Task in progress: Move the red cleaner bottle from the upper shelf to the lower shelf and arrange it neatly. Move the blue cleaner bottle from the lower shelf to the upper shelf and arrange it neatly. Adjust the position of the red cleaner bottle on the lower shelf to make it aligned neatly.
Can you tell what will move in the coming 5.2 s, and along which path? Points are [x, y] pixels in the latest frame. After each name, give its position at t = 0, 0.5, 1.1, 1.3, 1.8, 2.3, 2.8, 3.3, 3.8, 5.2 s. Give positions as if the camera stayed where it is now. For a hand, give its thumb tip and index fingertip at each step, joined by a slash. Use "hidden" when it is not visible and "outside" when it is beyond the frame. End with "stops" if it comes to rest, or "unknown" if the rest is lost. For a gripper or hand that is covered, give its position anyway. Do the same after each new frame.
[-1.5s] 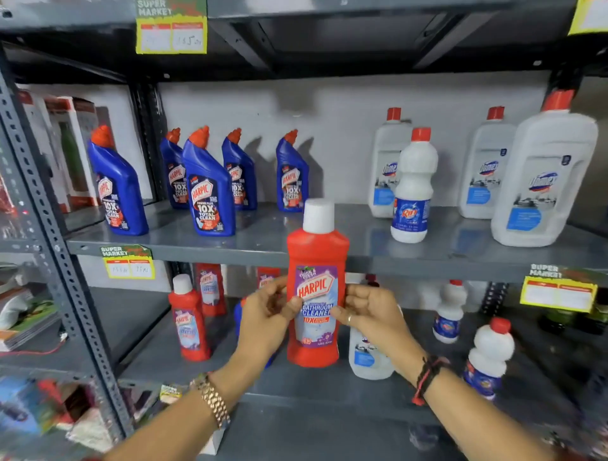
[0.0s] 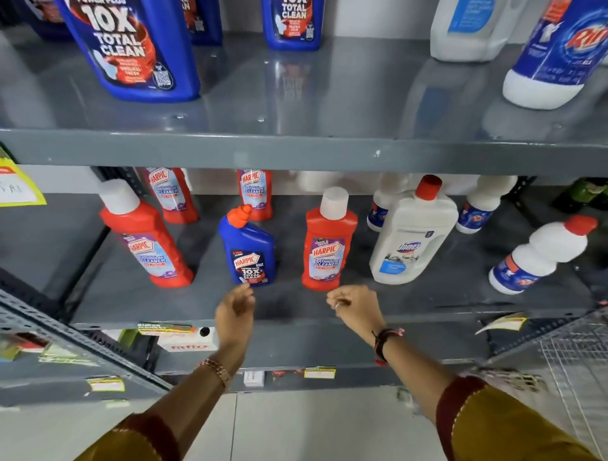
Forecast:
red Harpic bottle with white cap: [328, 245] [328, 245] [328, 245] [328, 245] [328, 245] [328, 245] [328, 245] [328, 245] [328, 245] [294, 247]
blue Harpic bottle with angled neck: [248, 249] [236, 252] [299, 355] hidden outside outside outside outside outside [306, 5]
blue Harpic bottle with angled neck: [133, 40] [133, 40] [133, 40] [133, 40] [133, 40] [133, 40] [133, 40] outside outside [154, 30]
left hand: [250, 297]/[247, 285] [244, 265]/[241, 250] [278, 297]/[280, 269] [310, 241]/[309, 206] outside outside outside [131, 45]/[106, 14] [129, 54]/[112, 23] [154, 258]/[142, 235]
right hand: [344, 305]/[331, 303] [261, 273]/[266, 251] [306, 311]/[309, 283] [348, 263]/[358, 232] outside [324, 10]/outside [313, 57]/[326, 31] [314, 55]/[324, 33] [315, 57]/[324, 39] [288, 267]/[303, 243]

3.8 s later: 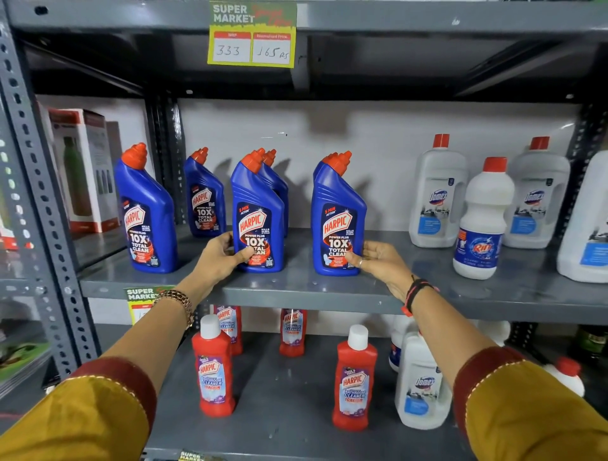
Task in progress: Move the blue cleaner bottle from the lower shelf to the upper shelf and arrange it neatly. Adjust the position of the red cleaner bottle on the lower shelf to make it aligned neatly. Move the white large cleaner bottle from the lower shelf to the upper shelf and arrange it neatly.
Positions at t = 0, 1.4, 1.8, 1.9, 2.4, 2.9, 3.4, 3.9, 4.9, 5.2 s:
red Harpic bottle with white cap: [354, 383] [325, 375] [287, 368] [286, 367] [286, 368] [292, 364] stops
large white Domex bottle: [423, 382] [423, 382] [423, 382] [423, 382] [423, 382] [423, 382] [423, 382] [429, 380] [459, 214] [427, 216]
left hand: [254, 252]/[246, 238] [215, 379]/[210, 359] [212, 376]/[210, 358] [212, 377]/[208, 359] [213, 377]/[205, 362] [231, 440]/[234, 435] [377, 422]/[379, 407] [418, 395]/[410, 377] [442, 212]/[439, 203] [407, 212]/[412, 202]
right hand: [343, 255]/[347, 246] [321, 396]/[334, 374] [282, 386]/[296, 365] [281, 384]/[296, 363] [282, 384]/[298, 364] [361, 428]/[362, 417] [471, 415]/[474, 397] [456, 395]/[452, 389] [496, 214]/[487, 217] [455, 212]/[464, 224]

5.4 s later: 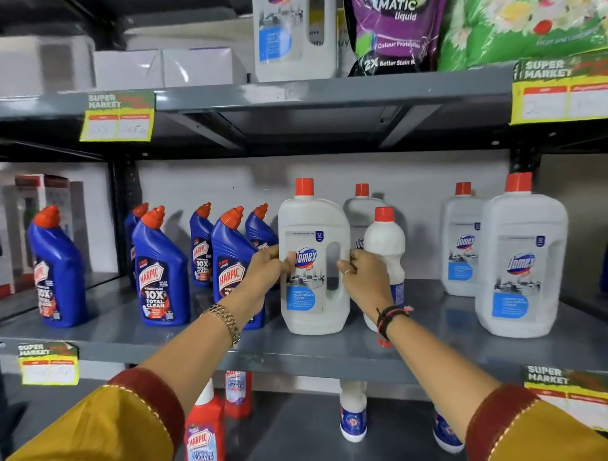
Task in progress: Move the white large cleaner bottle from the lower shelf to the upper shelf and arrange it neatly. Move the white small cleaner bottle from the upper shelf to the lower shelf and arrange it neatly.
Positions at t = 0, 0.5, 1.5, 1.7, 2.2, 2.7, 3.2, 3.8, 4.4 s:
small white Rin bottle: [385, 249] [384, 272] [402, 422] outside outside outside outside outside outside
left hand: [294, 262]/[300, 250] [290, 333]/[286, 304] [291, 353]/[290, 342] stops
right hand: [343, 261]/[348, 273] [378, 295]/[403, 255] outside/[393, 448] outside outside outside/[365, 457] [355, 427]/[352, 422] [359, 433]/[355, 428] [360, 433]/[356, 424]

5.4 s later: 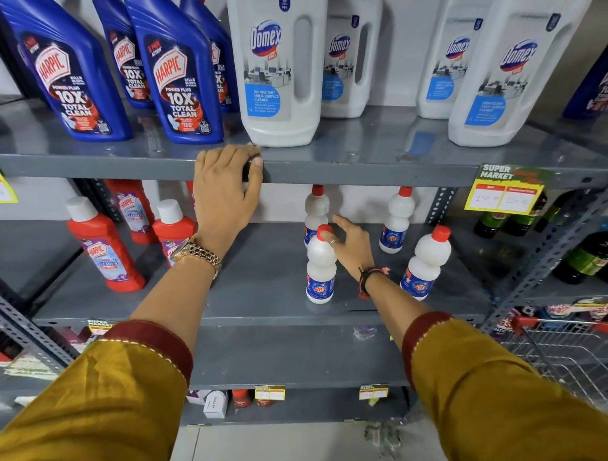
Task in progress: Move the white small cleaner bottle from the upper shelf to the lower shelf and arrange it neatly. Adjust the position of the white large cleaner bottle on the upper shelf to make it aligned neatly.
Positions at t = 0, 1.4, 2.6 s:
large white Domex bottle: [278, 62] [352, 45] [364, 51]
small white Rin bottle: [321, 266] [331, 257] [331, 257]
left hand: [255, 157]/[254, 150] [324, 104]/[314, 98] [330, 115]/[320, 105]
right hand: [324, 231]/[327, 219] [371, 97]/[367, 105] [379, 114]/[379, 102]

